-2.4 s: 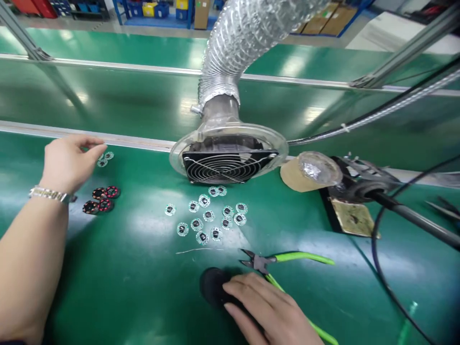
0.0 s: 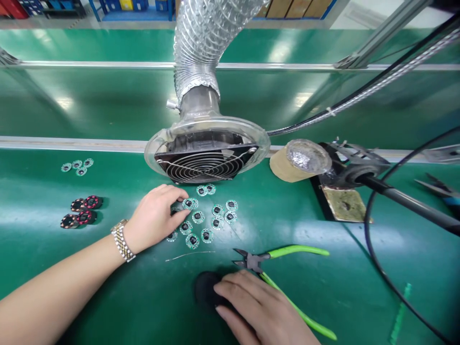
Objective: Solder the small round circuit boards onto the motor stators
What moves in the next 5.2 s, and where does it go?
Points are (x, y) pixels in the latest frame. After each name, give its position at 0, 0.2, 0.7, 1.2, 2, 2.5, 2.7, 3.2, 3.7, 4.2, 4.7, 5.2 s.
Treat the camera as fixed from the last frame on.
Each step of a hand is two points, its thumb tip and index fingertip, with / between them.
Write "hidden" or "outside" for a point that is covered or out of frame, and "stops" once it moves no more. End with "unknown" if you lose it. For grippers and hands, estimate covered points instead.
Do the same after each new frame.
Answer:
soldering iron: (387, 191) (387, 191) (387, 191) (387, 191) (387, 191) (387, 191) (387, 191) (380, 188) (369, 215) (367, 264) (347, 280) (321, 265)
motor stator with red windings: (86, 218) (86, 218) (86, 218) (86, 218) (86, 218) (86, 218) (86, 218) (86, 218) (86, 218) (86, 218) (78, 218) (127, 254)
small round circuit board: (202, 191) (202, 191) (202, 191) (199, 197) (192, 200) stops
left hand: (186, 208)/(186, 201) (173, 202)/(173, 193) (192, 209)/(192, 201) (199, 217)/(202, 204) (192, 205)/(195, 194) (187, 200)/(192, 195) (180, 195)/(185, 190) (146, 257)/(154, 245) (142, 247)/(147, 235) (142, 245)/(147, 236) (93, 219)/(82, 211) (136, 263)/(133, 247)
right hand: (229, 301)/(212, 293) (228, 301)/(212, 293) (228, 299)/(212, 292) (225, 301)/(215, 297) (225, 302)/(213, 299) (255, 283)/(239, 278) (327, 229)/(320, 229) (390, 184)/(391, 178) (363, 210)/(373, 195) (362, 256)/(354, 228) (326, 273)/(312, 250) (310, 259)/(304, 242)

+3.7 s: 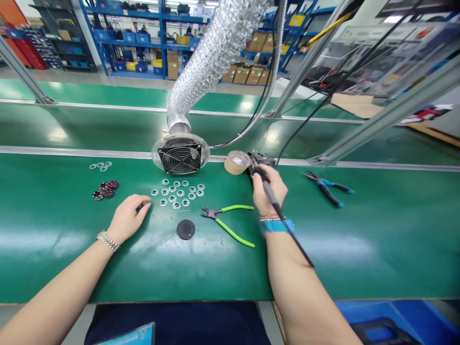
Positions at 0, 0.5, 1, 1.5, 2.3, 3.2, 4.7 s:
soldering iron: (264, 182) (258, 198) (251, 206) (243, 204) (204, 172) (240, 209) (244, 207)
motor stator with red windings: (109, 193) (109, 193) (104, 194) (138, 210) (142, 213) (144, 213) hidden
left hand: (149, 204)/(151, 202) (148, 204)/(151, 202) (114, 195)/(106, 191) (144, 215)/(141, 208) (150, 219)/(150, 205) (148, 222)/(148, 206) (198, 185)/(198, 185)
right hand: (256, 176)/(258, 169) (247, 186)/(245, 178) (236, 196)/(232, 190) (231, 193)/(230, 188) (200, 175)/(201, 165) (223, 201)/(229, 196) (232, 196)/(235, 187)

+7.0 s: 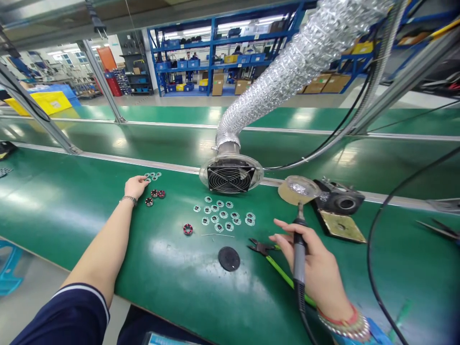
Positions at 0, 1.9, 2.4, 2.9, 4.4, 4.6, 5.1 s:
soldering iron: (299, 249) hidden (283, 264) (282, 264) (281, 265) (283, 265) (307, 260)
motor stator with red windings: (188, 229) hidden (237, 268) (241, 266) (241, 264) (240, 259) (236, 256)

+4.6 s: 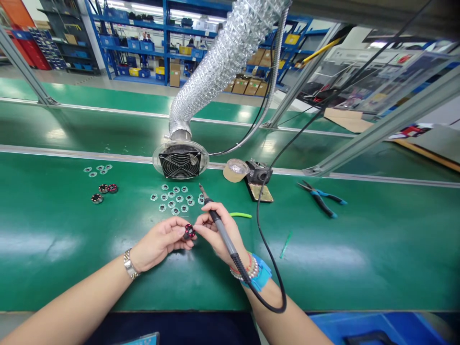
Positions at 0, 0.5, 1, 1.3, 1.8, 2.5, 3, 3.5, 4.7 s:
soldering iron: (220, 227) (235, 219) (233, 230) (238, 237) (234, 241) (222, 252) (223, 252) (223, 251) (221, 242)
green-handled cutters: (233, 218) (233, 218) (220, 224) (221, 229) (219, 228) (200, 243) (202, 244) (201, 243) (202, 236)
motor stator with red windings: (188, 232) (186, 230) (176, 220) (173, 220) (165, 217) (159, 220) stops
left hand: (187, 229)/(190, 229) (184, 226)/(191, 227) (176, 228)/(182, 213) (173, 226)/(179, 218) (164, 221)/(171, 213) (157, 224)/(165, 215) (158, 228)/(166, 216) (158, 227)/(166, 216) (160, 222)/(165, 218)
right hand: (195, 227)/(203, 211) (214, 209)/(220, 200) (222, 235)/(224, 219) (225, 240)/(228, 225) (220, 238)/(223, 228) (202, 251)/(200, 244) (202, 252)/(201, 244) (202, 253)/(201, 244) (202, 245)/(202, 237)

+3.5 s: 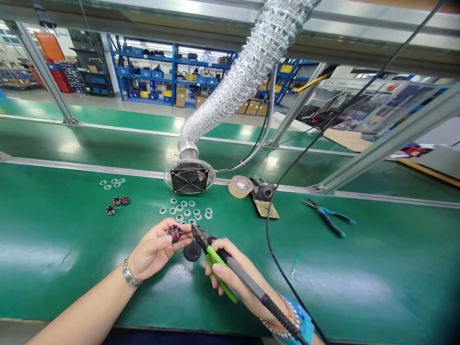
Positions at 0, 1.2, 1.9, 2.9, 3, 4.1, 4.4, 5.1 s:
soldering iron: (234, 265) (231, 256) (235, 257) (235, 256) (235, 256) (218, 248) (204, 259) (223, 249)
green-handled cutters: (213, 256) (213, 249) (215, 249) (215, 250) (215, 250) (236, 238) stops
motor stator with red windings: (175, 233) (176, 233) (177, 236) (177, 239) (177, 239) (201, 242) (193, 250) (192, 248)
left hand: (174, 238)/(179, 227) (175, 234)/(178, 230) (175, 233)/(182, 232) (177, 234)/(191, 231) (177, 234)/(191, 231) (195, 259)/(193, 238) (196, 262)/(191, 246) (174, 224)/(174, 220)
right hand: (213, 265)/(211, 258) (213, 258)/(212, 251) (214, 256)/(213, 249) (216, 259)/(215, 253) (216, 260)/(215, 254) (199, 250)/(201, 239) (196, 255)/(191, 250) (208, 244)/(208, 237)

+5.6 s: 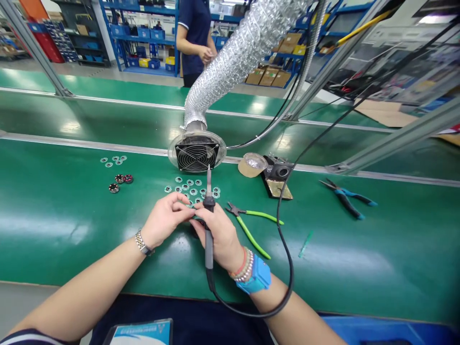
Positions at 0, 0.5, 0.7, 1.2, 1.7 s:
soldering iron: (209, 233) (229, 230) (219, 236) stops
small round circuit board: (193, 206) (203, 223) stops
left hand: (197, 210)/(190, 205) (186, 214)/(189, 212) (187, 218)/(191, 217) stops
right hand: (197, 221)/(192, 213) (206, 229)/(212, 217) (199, 237)/(199, 225) (203, 234)/(201, 223) (202, 233)/(201, 223)

